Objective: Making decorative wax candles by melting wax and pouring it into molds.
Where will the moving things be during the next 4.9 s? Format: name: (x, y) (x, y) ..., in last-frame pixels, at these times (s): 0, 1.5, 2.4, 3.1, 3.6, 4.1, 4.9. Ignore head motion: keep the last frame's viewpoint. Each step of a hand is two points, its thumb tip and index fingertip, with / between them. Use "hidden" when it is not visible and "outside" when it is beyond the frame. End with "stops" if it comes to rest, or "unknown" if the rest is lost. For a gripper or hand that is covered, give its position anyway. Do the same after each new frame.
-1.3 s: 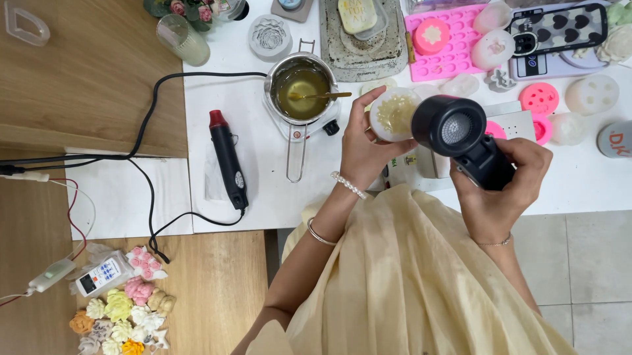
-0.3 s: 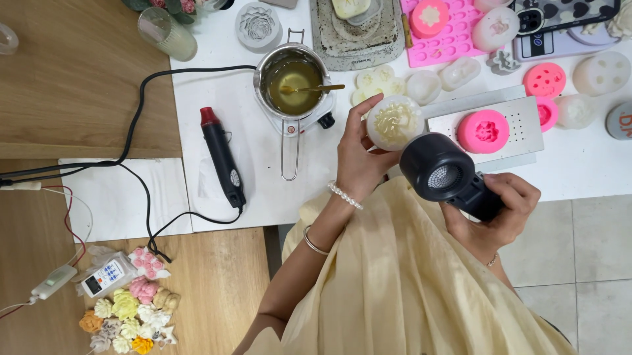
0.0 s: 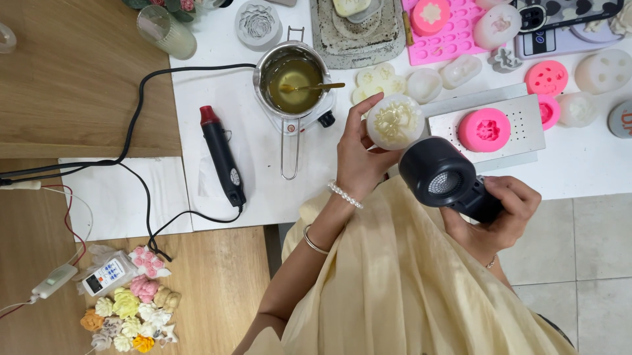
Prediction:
round white silicone flower mold with wax: (396, 121) (399, 123) (399, 121) (430, 63) (430, 55) (434, 51) (435, 52)
black handheld fan: (449, 181) (450, 183) (449, 162) (519, 29) (518, 23) (517, 16) (509, 10)
left hand: (407, 146)/(380, 95) (410, 146)/(384, 96) (417, 150)/(390, 95) (451, 101)/(408, 22) (453, 95)/(407, 6) (455, 90)/outside (455, 92)/(414, 2)
right hand: (447, 192)/(491, 186) (449, 195)/(494, 188) (449, 176)/(489, 164) (532, 75)/(549, 50) unknown

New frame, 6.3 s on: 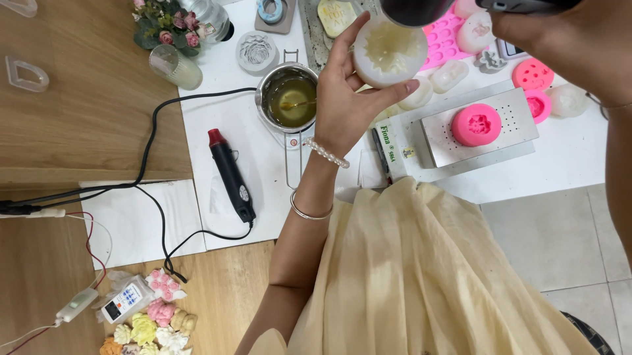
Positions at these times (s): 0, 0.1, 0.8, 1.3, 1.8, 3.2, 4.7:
round white silicone flower mold with wax: (390, 51) (387, 52) (393, 49) (396, 52) (398, 53) (407, 68) (408, 76)
black handheld fan: (449, 6) (458, 12) (461, 14) (456, 16) (459, 18) (489, 15) (493, 28)
left hand: (413, 86)/(365, 14) (411, 85)/(363, 14) (418, 83)/(367, 8) (420, 85)/(372, 9) (421, 86)/(373, 12) (423, 100)/(385, 33) (371, 83)/(378, 49)
right hand: (491, 26)/(495, 5) (488, 34)/(496, 8) (489, 36)/(498, 16) (486, 40)/(499, 16) (486, 47)/(502, 14) (518, 40)/(528, 31) (511, 68)/(529, 45)

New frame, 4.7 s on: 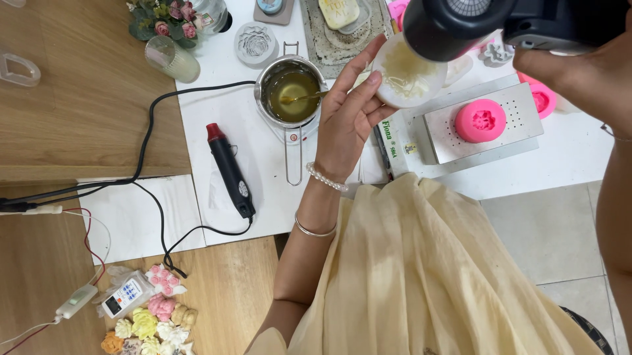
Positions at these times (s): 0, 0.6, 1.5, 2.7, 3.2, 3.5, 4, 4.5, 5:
round white silicone flower mold with wax: (410, 70) (405, 72) (400, 63) (393, 62) (394, 64) (393, 66) stops
black handheld fan: (499, 20) (483, 23) (512, 42) (502, 76) (484, 78) (491, 78) (488, 84) (481, 92) (475, 97)
left hand: (372, 78)/(379, 42) (370, 77)/(375, 42) (364, 77)/(365, 44) (373, 94)/(359, 63) (376, 99)/(361, 67) (380, 102)/(359, 67) (363, 99)/(358, 69) stops
right hand: (516, 61)/(536, 38) (514, 61)/(537, 24) (525, 90)/(556, 58) (500, 108)/(543, 78) (486, 110)/(530, 83) (486, 109)/(536, 80) (471, 103)/(528, 87) (471, 110)/(525, 89) (464, 113)/(520, 95)

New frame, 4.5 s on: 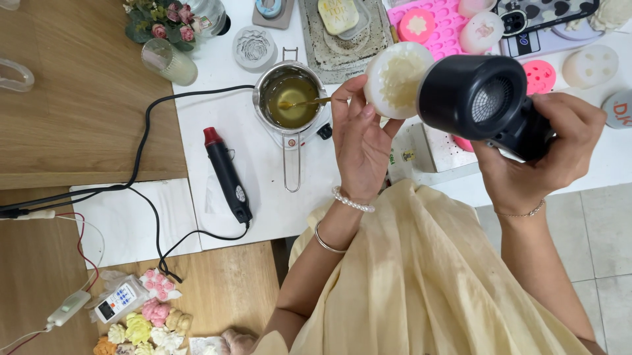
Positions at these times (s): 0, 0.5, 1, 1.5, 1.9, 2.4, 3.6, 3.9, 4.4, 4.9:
round white silicone flower mold with wax: (400, 80) (401, 81) (401, 81) (405, 80) (402, 81) (402, 81) (291, 155) (252, 184) (217, 199) (188, 200)
black handheld fan: (488, 105) (482, 109) (480, 108) (484, 106) (481, 108) (477, 124) (359, 161) (323, 181) (290, 184) (261, 169)
left hand: (368, 109)/(363, 81) (372, 109)/(364, 76) (371, 101)/(364, 79) (368, 96)/(366, 73) (365, 95)/(364, 73) (370, 97)/(362, 70) (274, 179)/(265, 153) (242, 211)/(228, 189) (218, 225)/(189, 202) (218, 214)/(163, 201)
right hand: (478, 121)/(534, 103) (470, 125)/(529, 109) (468, 123)/(531, 104) (471, 122)/(532, 106) (467, 125)/(532, 107) (476, 133)/(528, 122) (366, 169)/(392, 151) (332, 188)/(349, 168) (303, 191)/(309, 173) (283, 180)/(279, 161)

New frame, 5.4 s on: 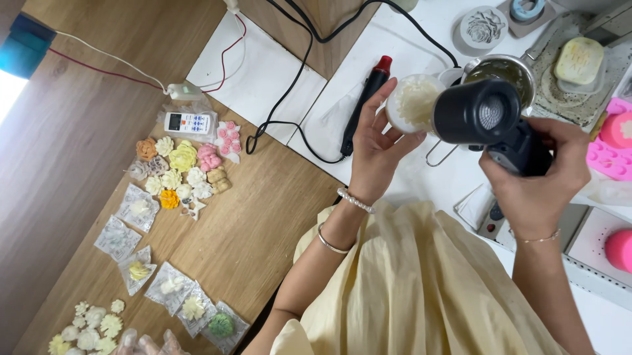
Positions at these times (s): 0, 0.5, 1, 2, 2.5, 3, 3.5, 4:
round white silicone flower mold with wax: (416, 104) (443, 106) (448, 114) (445, 106) (478, 104) (496, 104) (492, 100) (475, 98)
black handheld fan: (492, 124) (534, 93) (534, 98) (532, 81) (576, 95) (593, 107) (589, 100) (576, 100)
left hand: (421, 135)/(393, 81) (438, 135)/(423, 75) (445, 142)/(434, 77) (444, 128)/(426, 76) (468, 132)/(463, 70) (477, 133)/(481, 70) (474, 127)/(479, 64) (464, 104)/(465, 64)
right hand: (493, 151)/(535, 131) (536, 131)/(585, 100) (541, 142)/(588, 107) (546, 120)/(589, 81) (594, 147)/outside (602, 155)/outside (594, 146)/outside (588, 150)/outside

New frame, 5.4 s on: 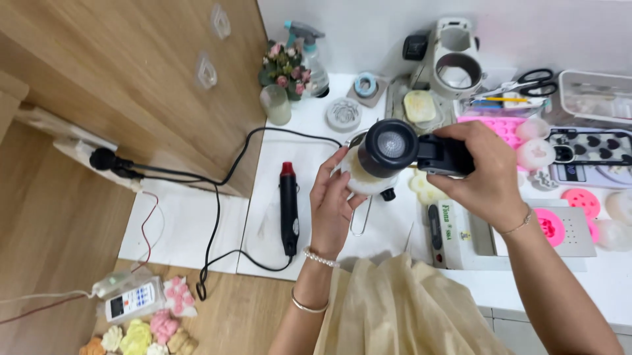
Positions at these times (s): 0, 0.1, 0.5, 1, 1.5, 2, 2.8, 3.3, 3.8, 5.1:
round white silicone flower mold with wax: (367, 170) (376, 170) (425, 178) (487, 178) (512, 174) (517, 168) (542, 161) (544, 153) (548, 149) (551, 145)
black handheld fan: (411, 151) (422, 149) (486, 163) (568, 167) (601, 165) (610, 157) (621, 151) (630, 138) (631, 127) outside
left hand: (344, 175)/(346, 148) (351, 174)/(355, 149) (401, 177)/(408, 152) (464, 177)/(465, 152) (491, 174)/(490, 151) (495, 169)/(495, 149) (518, 160)/(523, 143) (516, 146)/(524, 144) (519, 141)/(529, 140) (523, 138)/(530, 139)
right hand: (433, 170)/(443, 132) (442, 174)/(454, 135) (502, 191)/(528, 153) (582, 196)/(619, 161) (613, 192)/outside (617, 185)/outside (625, 181)/outside outside outside outside

